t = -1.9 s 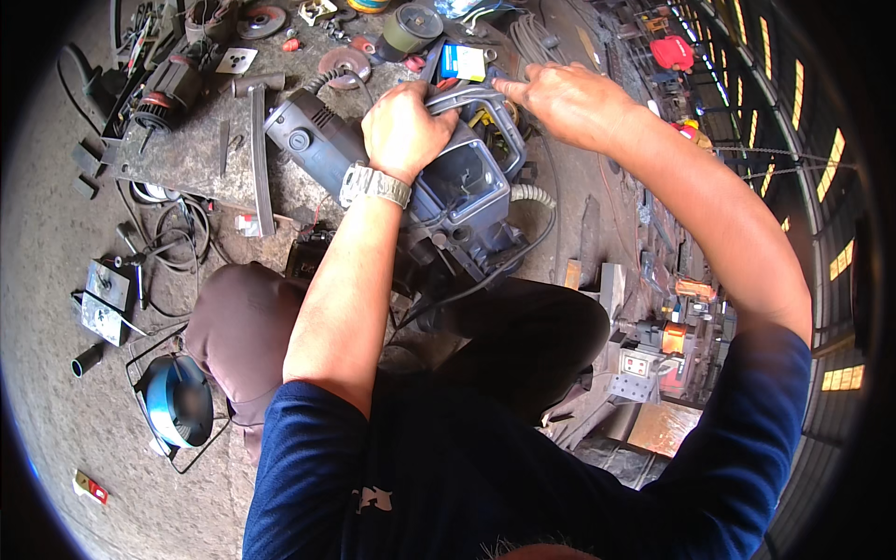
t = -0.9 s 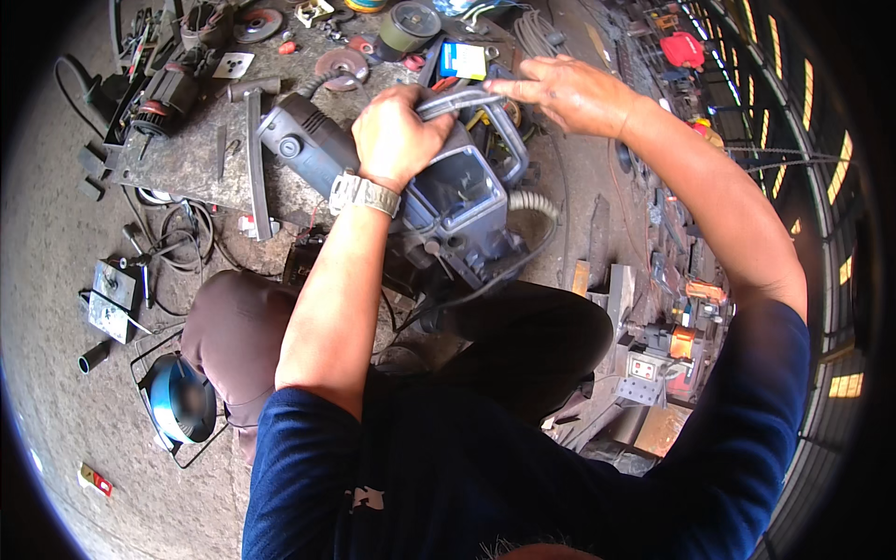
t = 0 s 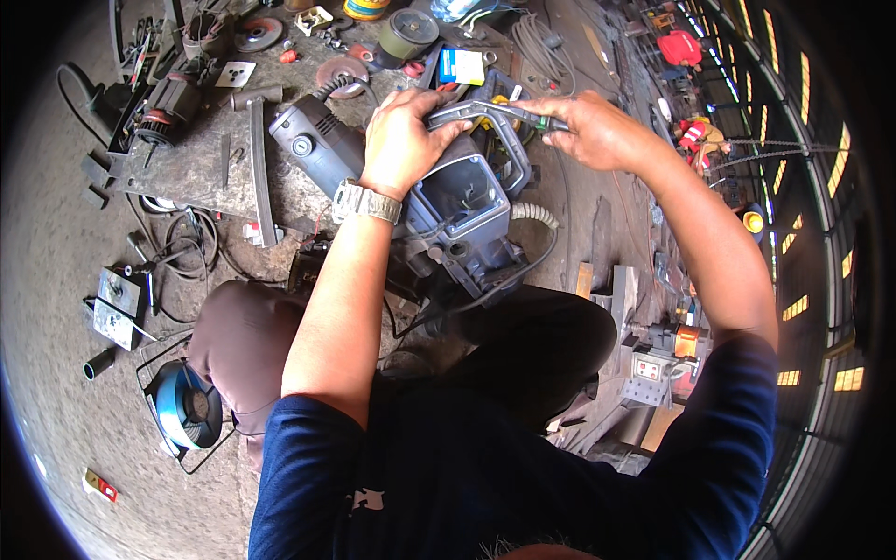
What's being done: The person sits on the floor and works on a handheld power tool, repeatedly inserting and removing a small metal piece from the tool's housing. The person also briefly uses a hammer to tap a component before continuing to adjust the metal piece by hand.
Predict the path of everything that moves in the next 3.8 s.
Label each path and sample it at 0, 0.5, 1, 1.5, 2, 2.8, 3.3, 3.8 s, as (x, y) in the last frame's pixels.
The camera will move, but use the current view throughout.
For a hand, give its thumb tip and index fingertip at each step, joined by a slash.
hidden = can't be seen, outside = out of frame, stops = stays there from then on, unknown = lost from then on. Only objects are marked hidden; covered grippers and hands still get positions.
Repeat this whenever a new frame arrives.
green-handled screwdriver: (538, 120) (525, 129) (528, 112) (520, 115) (524, 117) (491, 108) hidden hidden
left hand: (463, 125)/(445, 99) (457, 113)/(451, 96) (445, 105)/(440, 95) (314, 87)/(304, 84) (239, 161)/(230, 155) (417, 145)/(398, 123) (426, 139)/(399, 129) (425, 143)/(400, 131)
right hand: (551, 136)/(512, 103) (523, 147)/(493, 114) (514, 133)/(515, 97) (505, 137)/(508, 96) (503, 136)/(507, 96) (502, 123)/(490, 113) (486, 130)/(487, 121) (492, 131)/(485, 113)

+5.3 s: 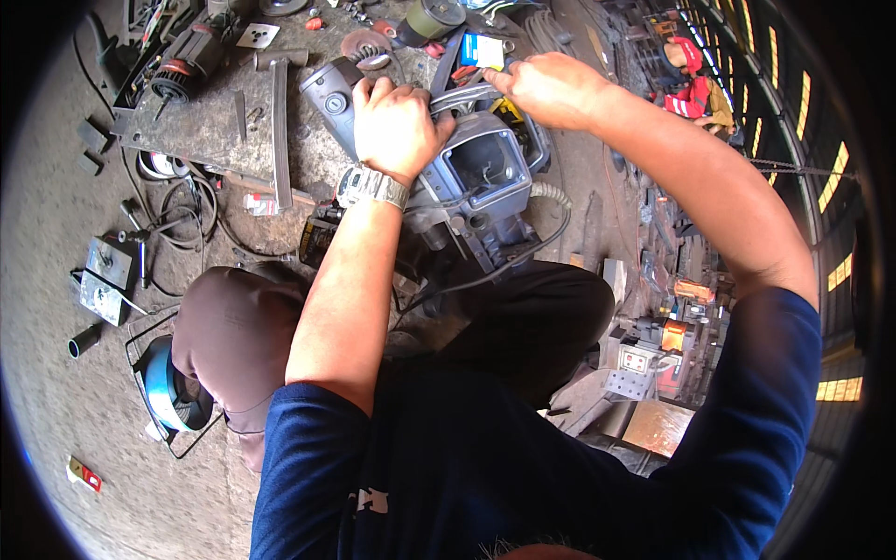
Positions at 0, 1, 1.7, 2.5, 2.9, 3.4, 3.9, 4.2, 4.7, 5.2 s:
right hand: (515, 88)/(505, 75) (533, 81)/(515, 67) (510, 90)/(509, 80) (519, 93)/(516, 81) (521, 102)/(524, 100) (529, 121)/(531, 96) (525, 99)/(524, 92) (528, 100)/(529, 98) (518, 105)/(517, 96) (509, 113)/(508, 100)

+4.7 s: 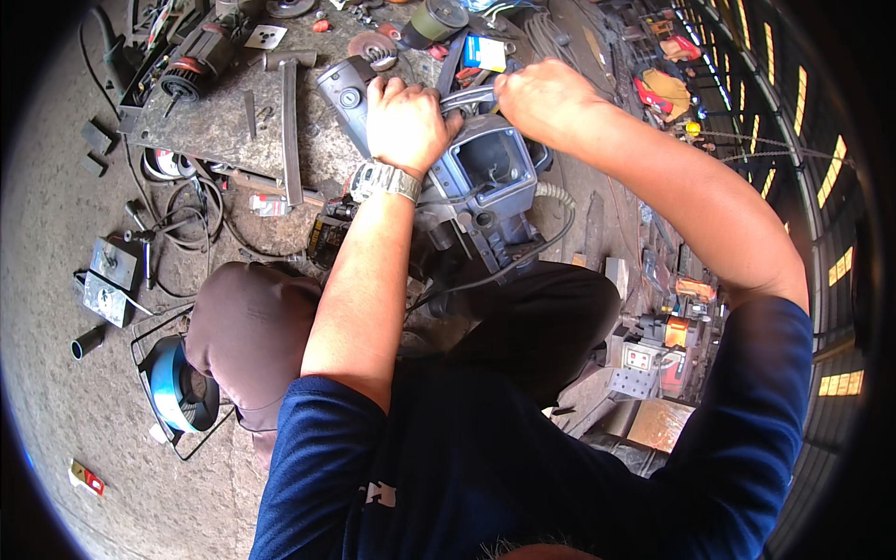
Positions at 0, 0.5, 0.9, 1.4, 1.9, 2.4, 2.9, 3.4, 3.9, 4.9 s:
grey magnetic drill with open housing: (448, 165) (447, 163) (448, 163) (447, 165) (448, 165) (449, 164) (440, 173) (428, 169) stops
left hand: (457, 115)/(430, 105) (457, 114)/(431, 104) (459, 113)/(432, 105) (457, 115)/(432, 103) (459, 115)/(431, 104) (459, 113)/(432, 104) (462, 112)/(429, 96) (439, 106)/(432, 82) (437, 102)/(423, 85) (449, 117)/(420, 108)
right hand: (523, 104)/(521, 95) (514, 112)/(512, 100) (533, 109)/(520, 87) (523, 95)/(521, 84) (523, 95)/(516, 77) (516, 101)/(506, 72) (486, 102)/(483, 87) (475, 118)/(473, 95) (493, 99)/(494, 95) (516, 91)/(497, 79)

